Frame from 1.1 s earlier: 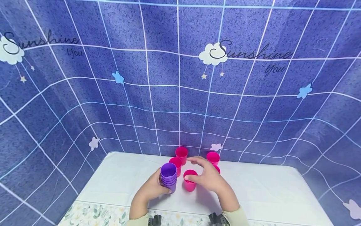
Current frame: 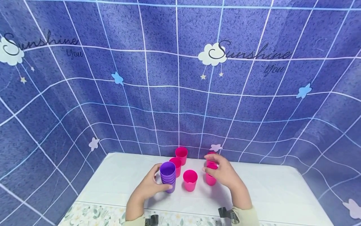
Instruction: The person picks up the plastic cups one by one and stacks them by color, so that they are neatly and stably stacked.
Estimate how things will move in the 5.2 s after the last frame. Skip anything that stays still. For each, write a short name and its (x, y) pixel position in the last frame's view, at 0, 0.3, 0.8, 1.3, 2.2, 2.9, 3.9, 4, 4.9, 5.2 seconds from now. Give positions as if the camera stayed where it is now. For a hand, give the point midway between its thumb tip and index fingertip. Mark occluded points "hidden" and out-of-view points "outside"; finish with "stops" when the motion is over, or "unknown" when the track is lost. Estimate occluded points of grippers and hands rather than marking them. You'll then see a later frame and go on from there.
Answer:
left hand: (165, 175) (165, 167) (166, 163) (173, 160) (191, 166) (196, 171) (197, 173) stops
right hand: (200, 163) (203, 164) (206, 166) (207, 168) (211, 174) (209, 173) (208, 175) (208, 175) (206, 169) (204, 169)

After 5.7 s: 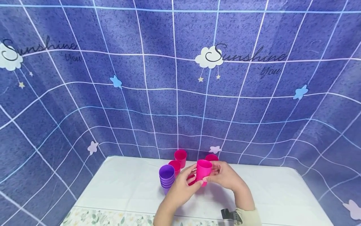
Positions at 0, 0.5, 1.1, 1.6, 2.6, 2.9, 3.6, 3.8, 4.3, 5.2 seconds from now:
pink plastic cup: (203, 172) (199, 172) (195, 172) (192, 170) (192, 168) (192, 168) (193, 169) (195, 171) (195, 173) (192, 178)
pink plastic cup: (192, 181) (192, 181) (192, 181) (192, 181) (191, 186) (192, 185) (198, 177) (203, 167) (200, 163) (203, 162)
left hand: (196, 172) (193, 171) (192, 168) (188, 165) (189, 165) (189, 165) (190, 166) (193, 169) (193, 172) (191, 176)
right hand: (200, 173) (203, 173) (197, 175) (195, 173) (184, 182) (183, 182) (193, 169) (194, 166) (195, 163) (199, 160)

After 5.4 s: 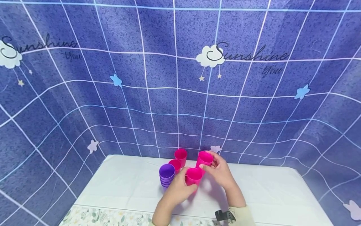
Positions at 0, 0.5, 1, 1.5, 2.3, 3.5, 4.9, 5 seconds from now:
pink plastic cup: (204, 161) (205, 161) (205, 162) (201, 164) (199, 167) (197, 171) stops
left hand: (191, 177) (192, 180) (191, 181) (193, 180) (193, 172) (194, 170) (194, 173) (193, 173)
right hand: (199, 159) (201, 158) (200, 158) (197, 161) (195, 164) (193, 167) (210, 160) (210, 161)

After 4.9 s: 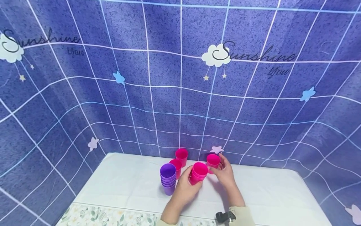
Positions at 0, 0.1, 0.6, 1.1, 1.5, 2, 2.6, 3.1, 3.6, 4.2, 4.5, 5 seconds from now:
pink plastic cup: (213, 163) (213, 163) (213, 164) (214, 163) (214, 161) (216, 159) (216, 157) (211, 159) (208, 160) (206, 162) (205, 164) (204, 166)
right hand: (212, 161) (211, 161) (209, 163) (210, 161) (210, 159) (212, 157) (213, 154) (208, 156) (205, 158) (202, 162) (201, 164) (199, 166)

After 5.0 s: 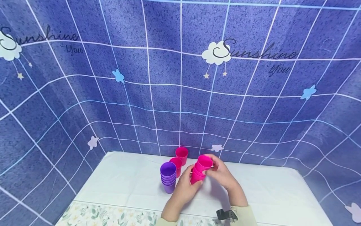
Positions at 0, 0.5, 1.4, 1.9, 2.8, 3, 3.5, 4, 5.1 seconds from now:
pink plastic cup: (199, 173) (198, 174) (198, 175) (199, 179) stops
pink plastic cup: (204, 164) (202, 167) (200, 169) (199, 176) (198, 177) stops
left hand: (195, 173) (195, 173) (195, 174) (195, 181) (195, 182) stops
right hand: (200, 165) (198, 166) (198, 167) (198, 165) (197, 162) (196, 162) (190, 158) (184, 156) (180, 157)

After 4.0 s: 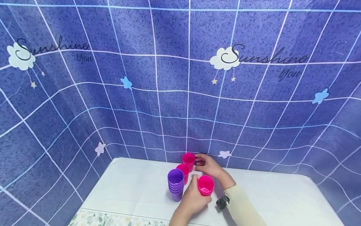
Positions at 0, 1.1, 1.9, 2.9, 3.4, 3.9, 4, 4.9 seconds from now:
pink plastic cup: (188, 161) (189, 163) (203, 163) (211, 164) (209, 172) (209, 174) (209, 175) (208, 179)
right hand: (191, 162) (187, 162) (199, 161) (208, 161) (206, 169) (206, 172) (206, 173) (204, 180)

